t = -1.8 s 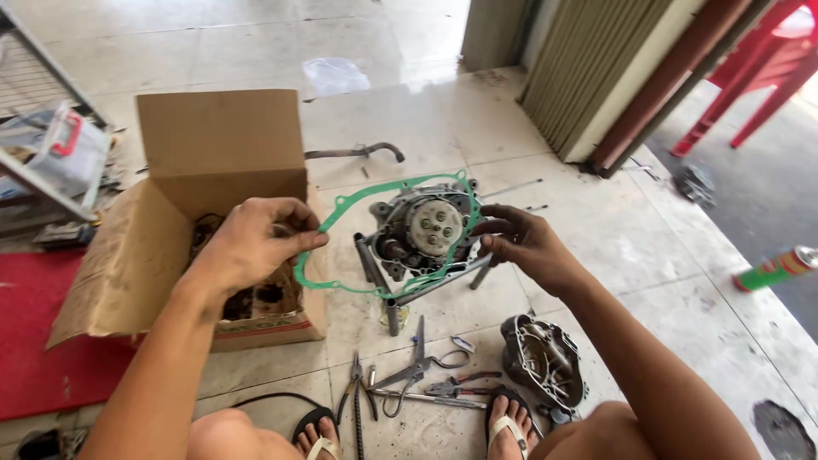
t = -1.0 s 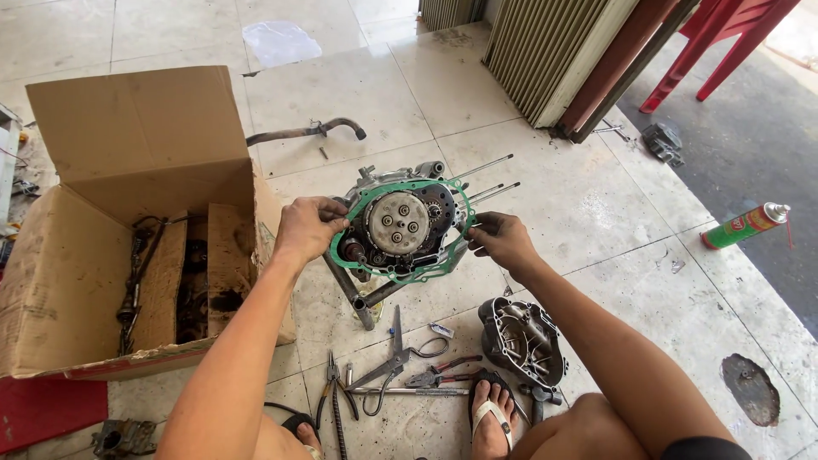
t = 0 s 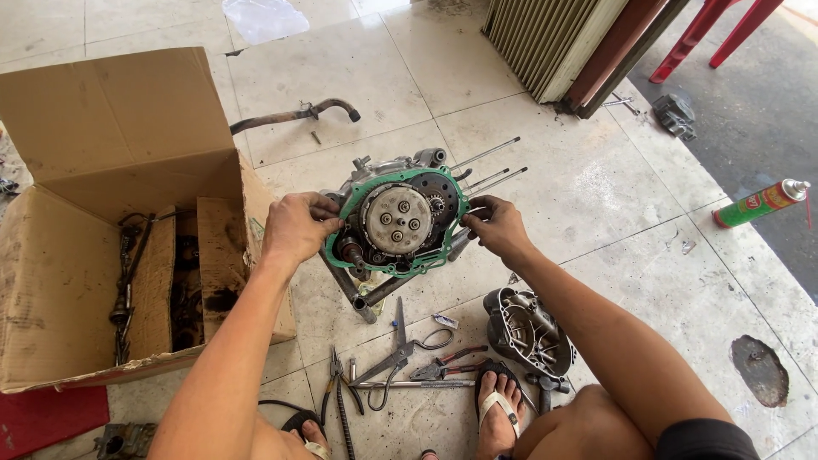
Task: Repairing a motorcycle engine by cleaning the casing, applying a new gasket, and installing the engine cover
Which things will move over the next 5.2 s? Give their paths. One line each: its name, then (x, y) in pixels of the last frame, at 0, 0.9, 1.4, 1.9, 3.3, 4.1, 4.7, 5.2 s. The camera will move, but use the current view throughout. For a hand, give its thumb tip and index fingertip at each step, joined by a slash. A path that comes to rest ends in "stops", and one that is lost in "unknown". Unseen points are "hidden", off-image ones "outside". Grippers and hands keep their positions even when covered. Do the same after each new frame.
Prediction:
left hand: (339, 225)/(336, 213) (337, 225)/(335, 214) (342, 210)/(336, 204) (349, 199)/(340, 187) (351, 200)/(341, 185) (342, 209)/(332, 183) (341, 216)/(331, 185) (340, 219)/(329, 184)
right hand: (463, 217)/(468, 207) (463, 212)/(469, 204) (464, 213)/(470, 206) (461, 214)/(466, 205) (457, 217)/(445, 172) (472, 200)/(480, 193) (462, 202)/(471, 191) (459, 215)/(476, 190)

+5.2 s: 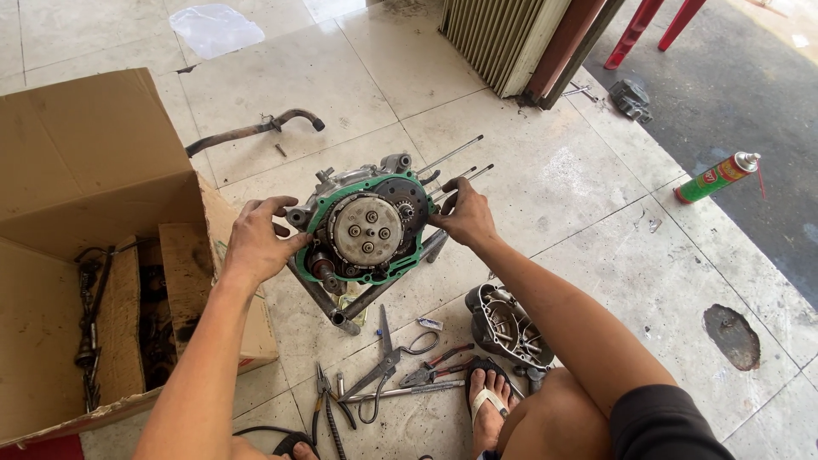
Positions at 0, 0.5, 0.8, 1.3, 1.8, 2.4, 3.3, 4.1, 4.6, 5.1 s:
grey metal engine cover: (509, 326) (509, 326) (509, 326) (509, 326) (509, 326) (509, 326) (509, 326) (499, 310) (505, 309) (616, 291)
left hand: (306, 238)/(292, 203) (302, 258)/(292, 205) (298, 262)/(292, 205) (297, 268)/(292, 204) (298, 269)/(295, 205) (309, 273)/(297, 206) (290, 203)/(270, 167) (465, 267)/(456, 275) (452, 278)/(453, 276) (507, 304)/(518, 253)
right hand: (428, 220)/(443, 194) (416, 241)/(437, 217) (417, 247)/(437, 227) (411, 260)/(427, 248) (404, 304)/(400, 287) (396, 304)/(371, 277) (551, 299)/(548, 279) (551, 360)/(549, 328) (560, 346)/(568, 312) (717, 352)/(778, 260)

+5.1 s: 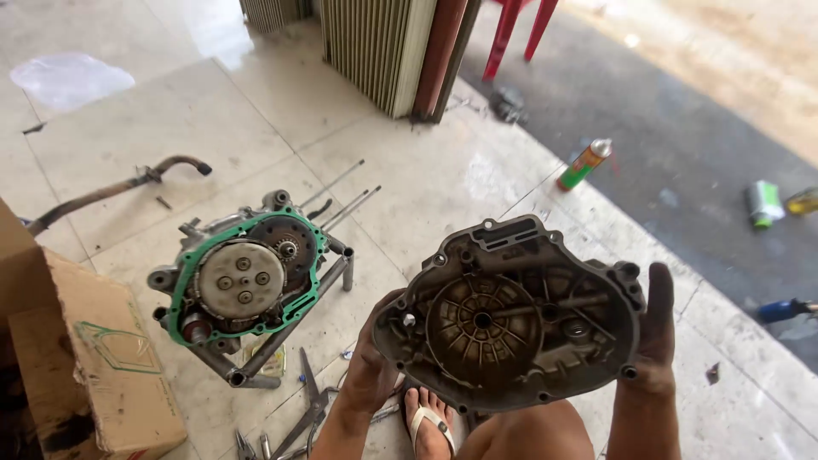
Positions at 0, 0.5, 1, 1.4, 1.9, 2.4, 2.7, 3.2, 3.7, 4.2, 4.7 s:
grey metal engine cover: (509, 319) outside (521, 422) outside (303, 335) (282, 311) (281, 309) (276, 312) (281, 306) (271, 307) (270, 307)
left hand: (388, 362)/(410, 292) outside/(366, 405) outside unknown
right hand: (612, 370)/(653, 263) outside/(695, 341) (646, 379)/(691, 359) unknown

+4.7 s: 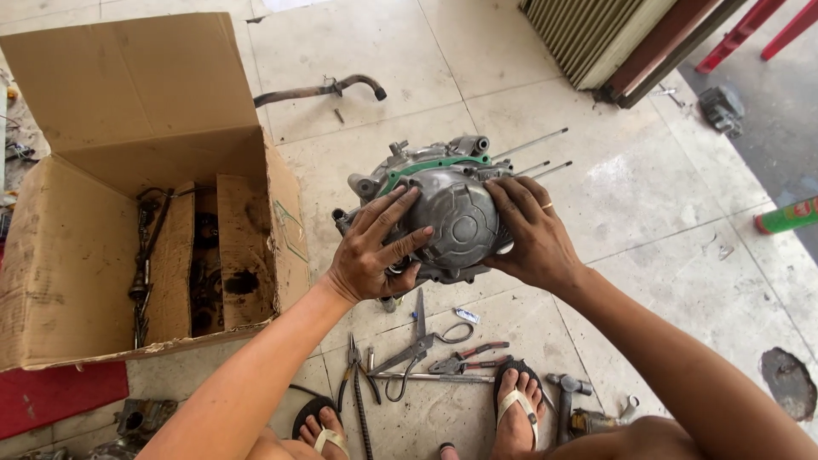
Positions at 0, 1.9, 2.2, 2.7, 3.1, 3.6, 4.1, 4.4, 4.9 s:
grey metal engine cover: (454, 224) (453, 217) (455, 219) (452, 211) (445, 207) (444, 206) (445, 201) (439, 197) (437, 195)
ball-peen hammer: (566, 401) (566, 401) (680, 325) (700, 378) (616, 318) (537, 274) (578, 261) (531, 249) (618, 323)
left hand: (422, 262)/(439, 230) (426, 259)/(397, 219) (428, 256)/(396, 225) (424, 249)/(392, 217) (424, 252)/(386, 221) (424, 253)/(386, 222) (423, 250)/(386, 217) (421, 247)/(382, 217) (416, 243)/(378, 213)
right hand: (478, 254)/(484, 181) outside (688, 320)/(689, 309) unknown

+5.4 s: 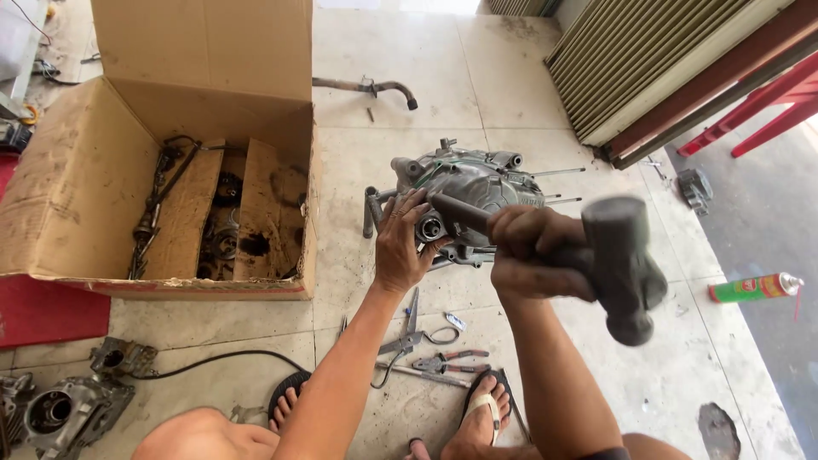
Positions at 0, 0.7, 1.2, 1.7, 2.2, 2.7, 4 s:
ball-peen hammer: (562, 252) (620, 293) (769, 317) (737, 306) (664, 273) (662, 293) (672, 278)
left hand: (456, 240)/(429, 206) (453, 235)/(426, 203) (451, 235)/(425, 206) (451, 233)/(424, 204) (444, 231)/(416, 197) (493, 208)/(475, 150) (507, 184)/(474, 169)
right hand: (600, 300)/(548, 248) (660, 366)/(593, 291) outside outside/(786, 340) (689, 286)/(647, 258) (694, 303)/(650, 282) (697, 305)/(657, 268)

